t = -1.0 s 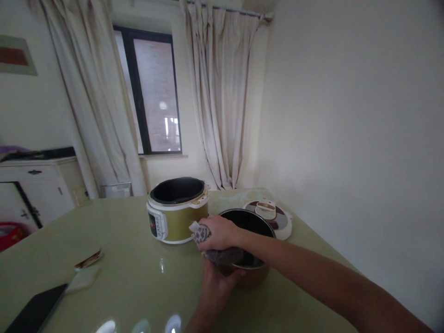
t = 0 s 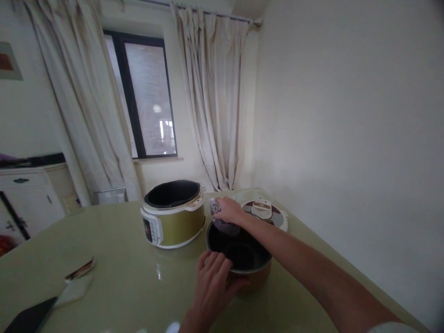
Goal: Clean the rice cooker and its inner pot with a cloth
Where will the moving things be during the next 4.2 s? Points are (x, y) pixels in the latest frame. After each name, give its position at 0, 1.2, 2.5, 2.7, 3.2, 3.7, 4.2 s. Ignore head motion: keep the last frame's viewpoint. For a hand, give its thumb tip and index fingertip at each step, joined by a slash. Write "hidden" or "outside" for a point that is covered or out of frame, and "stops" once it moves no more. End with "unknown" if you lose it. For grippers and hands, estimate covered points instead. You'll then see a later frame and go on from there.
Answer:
gray patterned cloth: (222, 220) (221, 266) (229, 257) (241, 249) (237, 262) (218, 227) (235, 256)
gold inner pot with black lining: (239, 254) (235, 238) (223, 238) (224, 244) (229, 251) (229, 246) (232, 247)
left hand: (244, 277)/(232, 273) (223, 265)/(209, 238) (220, 265)/(211, 255) (224, 269)/(210, 257) (229, 277)/(212, 262) (231, 272)/(214, 261) (230, 267)/(214, 247)
right hand: (214, 217)/(216, 205) (226, 285)/(213, 264) (218, 260)/(216, 253) (228, 258)/(228, 253) (236, 264)/(238, 265) (223, 246)/(221, 251) (218, 261)/(216, 262)

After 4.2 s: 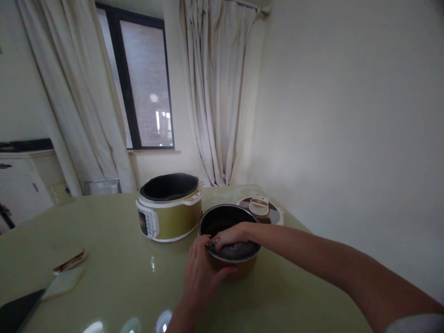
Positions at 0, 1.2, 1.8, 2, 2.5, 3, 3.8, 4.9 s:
gray patterned cloth: (232, 250) (225, 251) (239, 243) (239, 216) (216, 221) (224, 252) (223, 253) (224, 229)
gold inner pot with black lining: (230, 241) (226, 234) (227, 240) (228, 240) (221, 237) (226, 242) stops
left hand: (228, 261)/(212, 240) (221, 256)/(201, 229) (222, 261)/(208, 244) (221, 260)/(208, 245) (218, 257)/(204, 246) (219, 263)/(206, 247) (219, 266)/(202, 246) (221, 263)/(205, 251)
right hand: (215, 254)/(213, 255) (216, 259)/(207, 243) (240, 250)/(230, 244) (232, 236)/(230, 238) (221, 240)/(209, 237) (210, 257)/(206, 254) (207, 257)/(205, 256) (230, 242)/(218, 236)

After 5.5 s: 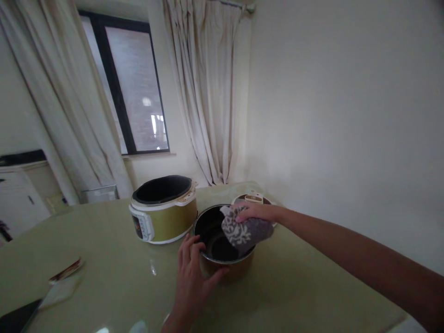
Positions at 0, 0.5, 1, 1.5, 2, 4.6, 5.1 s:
gray patterned cloth: (244, 229) (247, 231) (250, 233) (236, 200) (241, 238) (234, 264) (222, 248)
gold inner pot with black lining: (224, 243) (227, 245) (220, 231) (217, 232) (217, 230) (210, 218) (213, 227)
left hand: (219, 263)/(207, 250) (228, 231)/(218, 249) (195, 226)/(202, 230) (187, 236)/(196, 235) (194, 234)/(205, 241) (180, 241)/(200, 229) unknown

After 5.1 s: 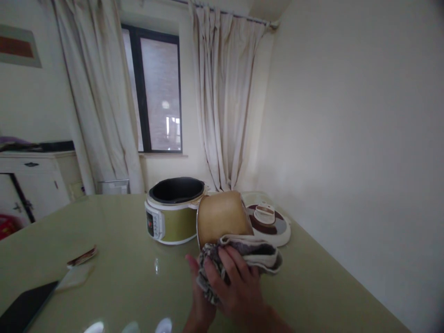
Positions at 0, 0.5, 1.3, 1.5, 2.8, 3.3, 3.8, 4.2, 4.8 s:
gray patterned cloth: (236, 259) (226, 224) (265, 231) (272, 230) hidden hidden (255, 288) (251, 248) (270, 231)
gold inner pot with black lining: (225, 235) (227, 246) (225, 252) (229, 253) (231, 258) (230, 229) (238, 230) (226, 253) (246, 276)
right hand: (213, 276)/(205, 262) (207, 222)/(207, 205) (251, 209)/(245, 213) (255, 207)/(252, 209) unknown

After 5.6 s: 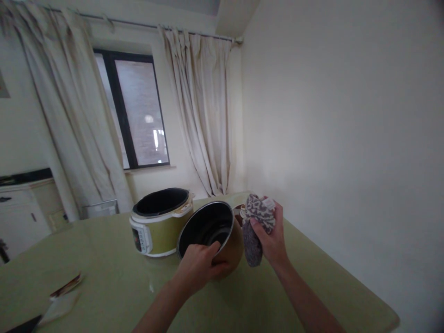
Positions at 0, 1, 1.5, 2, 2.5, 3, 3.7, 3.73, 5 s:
gray patterned cloth: (257, 225) (196, 227) (214, 259) (216, 249) (207, 258) (231, 261) (212, 252) stops
gold inner pot with black lining: (211, 240) (217, 253) (218, 245) (221, 244) (214, 249) (210, 249) (209, 246) (210, 246) (205, 245)
left hand: (226, 265)/(217, 260) (198, 240)/(190, 215) (220, 281)/(211, 252) (219, 257)/(210, 249) (203, 263)/(199, 259) (221, 277)/(223, 257) (204, 262)/(206, 250) (206, 265)/(207, 251) (206, 261)/(206, 253)
right hand: (252, 217)/(264, 201) (205, 231)/(206, 207) (228, 243)/(229, 256) (239, 231)/(244, 246) (236, 238)/(241, 252) (232, 242)/(229, 251) (216, 261)/(218, 256) (215, 264)/(217, 256) (218, 254)/(218, 260)

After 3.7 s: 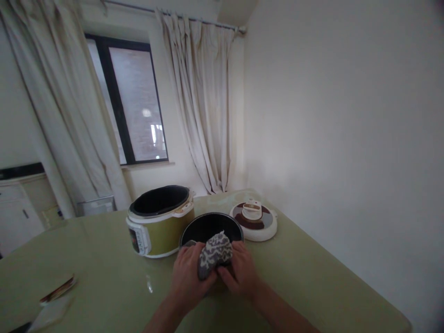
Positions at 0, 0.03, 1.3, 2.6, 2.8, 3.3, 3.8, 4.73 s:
gray patterned cloth: (214, 253) (216, 256) (214, 253) (165, 287) (190, 298) (217, 286) (248, 258) (221, 245)
gold inner pot with black lining: (212, 247) (212, 247) (207, 246) (216, 247) (216, 247) (228, 238) (251, 230) (252, 228)
white and brown cooker lid: (253, 220) (253, 220) (253, 220) (253, 220) (255, 218) (254, 196) (248, 205) (252, 207)
left hand: (206, 265)/(208, 251) (208, 267)/(209, 252) (209, 263)/(208, 254) (160, 283)/(152, 267) (180, 299)/(175, 266) (211, 283)/(204, 246) (245, 250)/(232, 225) (221, 252)/(214, 224)
right hand: (220, 264)/(221, 258) (219, 267)/(220, 258) (222, 257)/(221, 262) (244, 205)/(243, 205) (245, 210)/(247, 202) (253, 184)/(252, 181) (240, 192)/(239, 188) (223, 255)/(216, 236)

